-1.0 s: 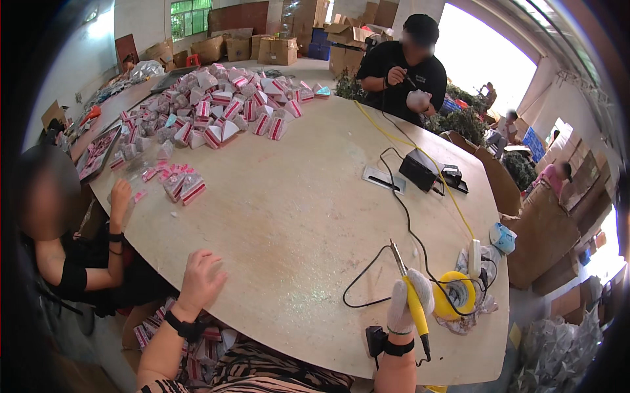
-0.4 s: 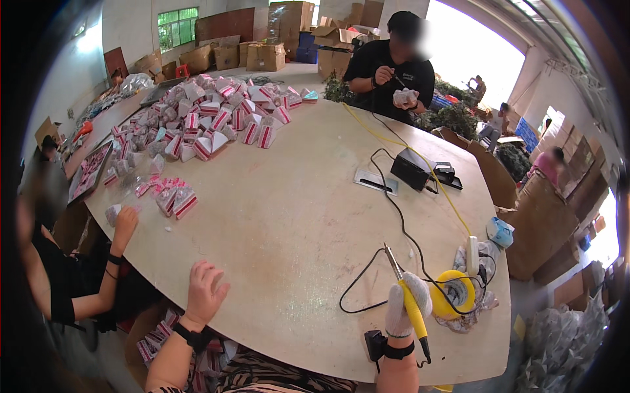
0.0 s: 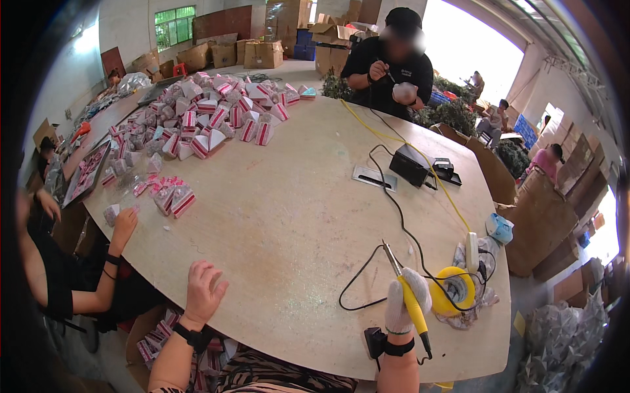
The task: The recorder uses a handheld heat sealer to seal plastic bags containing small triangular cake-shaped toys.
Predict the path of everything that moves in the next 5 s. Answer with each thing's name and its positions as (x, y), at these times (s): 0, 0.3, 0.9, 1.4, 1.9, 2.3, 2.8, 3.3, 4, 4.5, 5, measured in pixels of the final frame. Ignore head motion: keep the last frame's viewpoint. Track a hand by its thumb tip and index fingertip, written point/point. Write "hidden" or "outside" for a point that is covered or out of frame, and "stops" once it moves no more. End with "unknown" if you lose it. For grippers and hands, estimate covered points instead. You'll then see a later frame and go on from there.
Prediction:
yellow handheld heat sealer: (411, 303) (412, 303) (413, 304) (411, 299) (417, 290) (422, 288) (420, 286) (418, 290) (427, 291) stops
bagged pink-striped cake slice toy: (181, 202) (181, 202) (181, 202) (181, 202) (181, 202) (191, 225) (193, 252) (184, 257) (180, 271) (164, 281) (141, 263)
bagged pink-striped cake slice toy: (164, 199) (164, 199) (164, 199) (164, 199) (164, 199) (164, 199) (164, 199) (162, 217) (167, 246) (154, 261) (126, 243)
left hand: (226, 285)/(217, 274) (225, 285)/(218, 276) (223, 284)/(216, 277) (222, 285)/(217, 279) (188, 240)/(170, 214) (203, 244)/(185, 205) (196, 263)/(187, 238) (182, 233)/(166, 206) (185, 265)/(172, 240) (165, 268)/(156, 250) (195, 230)/(175, 208)
right hand: (395, 283)/(406, 275) (396, 282)/(406, 275) (398, 282)/(408, 275) (396, 280)/(404, 270) (403, 277)/(413, 269) (410, 273)/(421, 265) stops

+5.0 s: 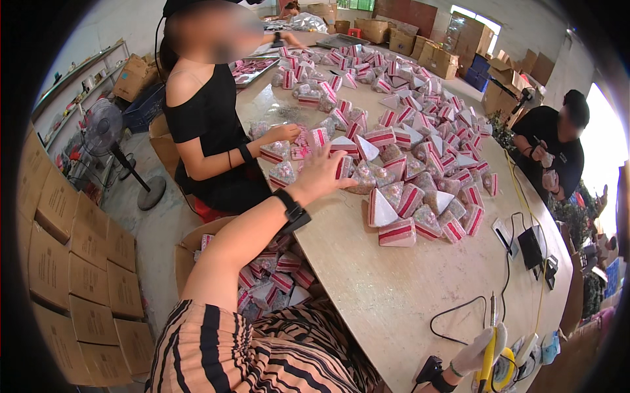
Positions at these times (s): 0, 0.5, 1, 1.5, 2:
bagged pink-striped cake slice toy: (317, 140) (320, 132) (397, 189) (424, 217) (424, 217)
bagged pink-striped cake slice toy: (381, 209) (381, 209) (381, 209) (414, 285) (428, 277)
left hand: (352, 182)/(343, 152) (329, 149)/(314, 127) (387, 197)/(381, 169) (387, 298)/(407, 268) (406, 247)/(420, 255)
right hand: (492, 331)/(504, 328) (493, 330)/(504, 328) (489, 332)/(499, 330) (495, 334)/(505, 329) (472, 334)/(475, 325)

